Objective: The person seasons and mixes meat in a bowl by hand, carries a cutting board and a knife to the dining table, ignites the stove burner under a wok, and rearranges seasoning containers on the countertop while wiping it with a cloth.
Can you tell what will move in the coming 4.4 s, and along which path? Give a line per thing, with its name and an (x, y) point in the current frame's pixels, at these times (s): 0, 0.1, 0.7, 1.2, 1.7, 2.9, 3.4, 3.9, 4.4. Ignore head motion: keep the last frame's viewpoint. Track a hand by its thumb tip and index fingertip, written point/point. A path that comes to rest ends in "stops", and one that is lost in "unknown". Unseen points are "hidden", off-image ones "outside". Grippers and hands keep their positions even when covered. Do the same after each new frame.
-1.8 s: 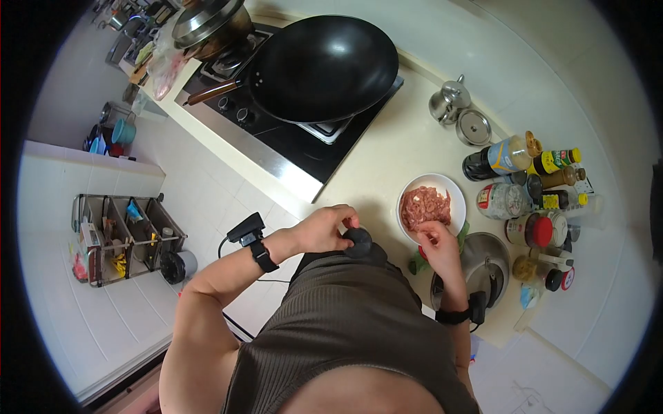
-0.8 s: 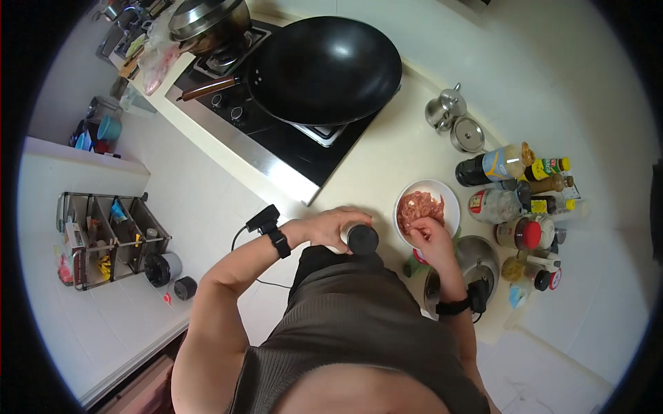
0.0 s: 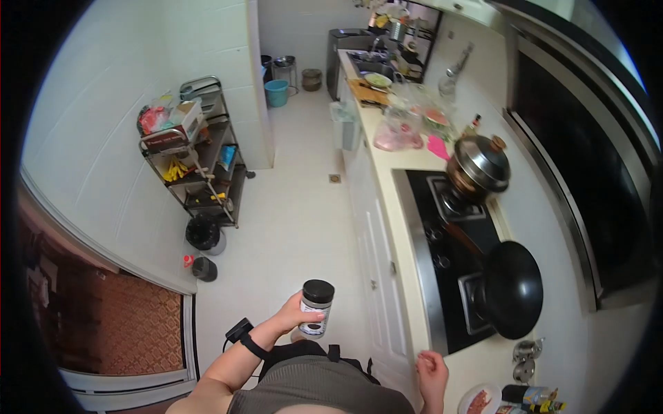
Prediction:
spice jar with black lid: (315, 307) (278, 280) (210, 192) (233, 105) (285, 66) (368, 44) (372, 54) (368, 50) (365, 45)
left hand: (324, 316)/(325, 293) (286, 286)/(288, 265) (218, 185)/(205, 180) (239, 104)/(234, 102) (289, 64)/(289, 64) (370, 41)/(373, 45) (375, 51)/(377, 54) (366, 47)/(368, 51) (361, 44)/(366, 50)
right hand: (419, 359)/(422, 352) (385, 321)/(388, 313) (297, 141)/(298, 139) (287, 76)/(288, 75) (325, 50)/(328, 48) (362, 55)/(364, 58) (373, 63)/(371, 64) stops

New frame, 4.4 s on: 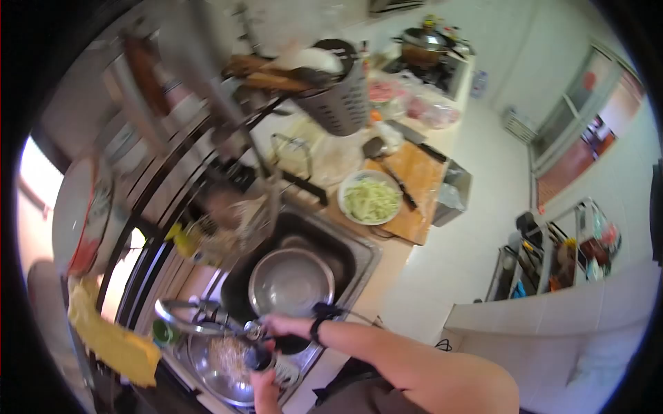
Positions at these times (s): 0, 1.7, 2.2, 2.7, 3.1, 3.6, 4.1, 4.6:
spice jar with black lid: (260, 361) (348, 291) (392, 284) (435, 274) (465, 265) (532, 199) (536, 136) (546, 111)
left hand: (276, 370)/(268, 344) (255, 344)/(247, 338) unknown
right hand: (261, 322)/(256, 325) (353, 305)/(336, 273) unknown

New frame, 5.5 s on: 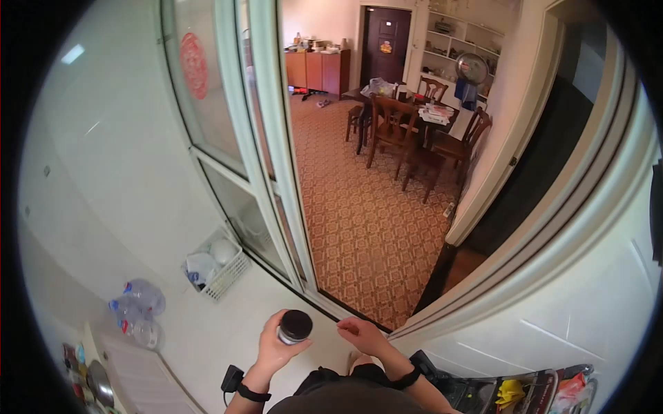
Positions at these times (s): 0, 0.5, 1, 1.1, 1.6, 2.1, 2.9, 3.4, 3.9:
spice jar with black lid: (294, 328) (362, 203) (373, 143) (369, 131) (337, 108) (306, 97) (265, 83) (245, 84) (241, 82)
left hand: (308, 339)/(287, 310) (373, 208)/(362, 194) (381, 144)/(371, 139) (376, 133)/(365, 128) (344, 108)/(332, 106) (311, 96)/(300, 96) (269, 82)/(260, 83) (249, 83)/(241, 84) (244, 81)/(236, 82)
right hand: (340, 329)/(341, 323) (374, 207)/(372, 206) (421, 195)/(421, 196) (422, 185)/(423, 187) (392, 138)/(393, 138) (339, 101)/(339, 100) (289, 91)/(288, 91) (260, 90)/(259, 91) (243, 79)/(238, 81)

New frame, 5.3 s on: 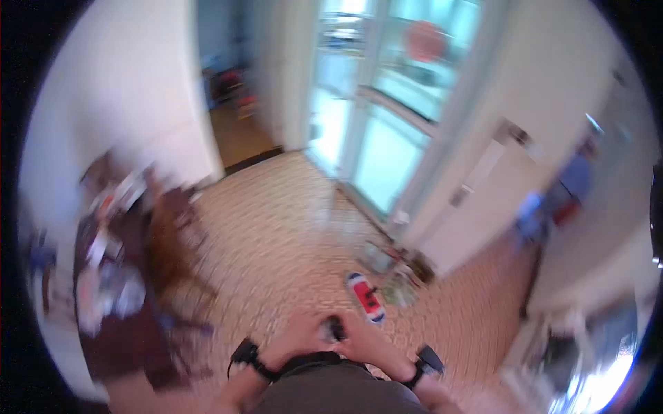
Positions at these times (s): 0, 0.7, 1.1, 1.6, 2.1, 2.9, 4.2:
spice jar with black lid: (333, 329) (406, 346) (448, 335) (469, 337) (465, 343) (463, 343) (257, 324)
left hand: (337, 345)/(337, 312) (404, 362)/(413, 334) (450, 351)/(451, 322) (460, 345)/(471, 321) (455, 354)/(466, 327) (452, 356)/(467, 330) (265, 319)/(243, 303)
right hand: (334, 341)/(334, 313) (409, 357)/(418, 336) (467, 348)/(471, 327) (472, 350)/(489, 323) (468, 355)/(481, 330) (462, 354)/(478, 331) (430, 345)/(429, 334)

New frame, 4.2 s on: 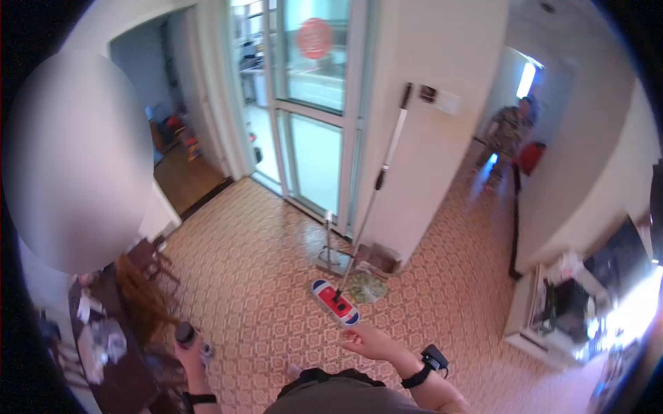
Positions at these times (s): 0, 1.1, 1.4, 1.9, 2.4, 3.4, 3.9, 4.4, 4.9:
spice jar with black lid: (192, 341) (142, 366) (152, 339) (170, 252) (183, 182) (234, 98) (275, 95) (283, 81) (280, 67)
left hand: (196, 335)/(178, 324) (136, 352)/(128, 356) (150, 332)/(139, 329) (170, 256)/(174, 241) (178, 186)/(185, 181) (216, 125)/(217, 128) (237, 122)/(237, 125) (253, 111)/(253, 114) (253, 88)/(253, 89)
right hand: (344, 344)/(346, 332) (320, 327)/(321, 318) (236, 307)/(235, 298) (169, 246)/(159, 226) (180, 172)/(174, 165) (232, 98)/(235, 93) (272, 94)/(277, 90) (281, 80)/(283, 77) (279, 67)/(281, 64)

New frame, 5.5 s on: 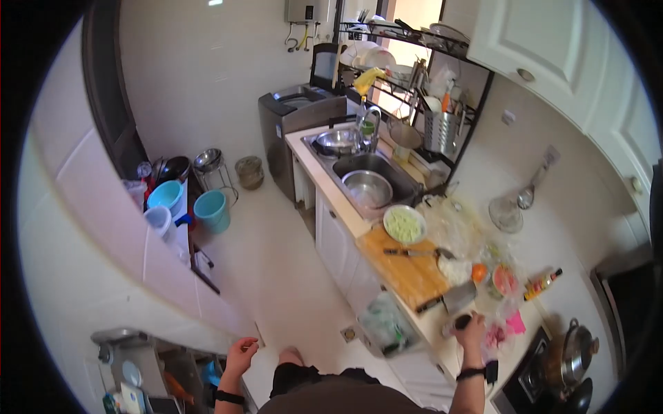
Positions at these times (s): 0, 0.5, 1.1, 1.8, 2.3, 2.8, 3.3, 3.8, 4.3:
steel cleaver with grey handle: hidden hidden (360, 61) (346, 53) (310, 123) (340, 149) (366, 163) (355, 160) (361, 160)
left hand: (256, 342)/(256, 338) (285, 176)/(288, 176) (344, 72)/(346, 69) (340, 59)/(339, 59) (293, 119)/(295, 124) (334, 150)/(335, 157) (359, 162)/(360, 168) (352, 161)/(351, 165) (352, 160)/(352, 162)
right hand: (455, 325)/(475, 308) (369, 222)/(378, 214) (356, 159)/(356, 162) (362, 159)/(358, 156) (350, 122)/(360, 119) (352, 129)/(362, 126) (350, 154)/(353, 155) (363, 160)/(359, 158) (359, 162)/(358, 164)

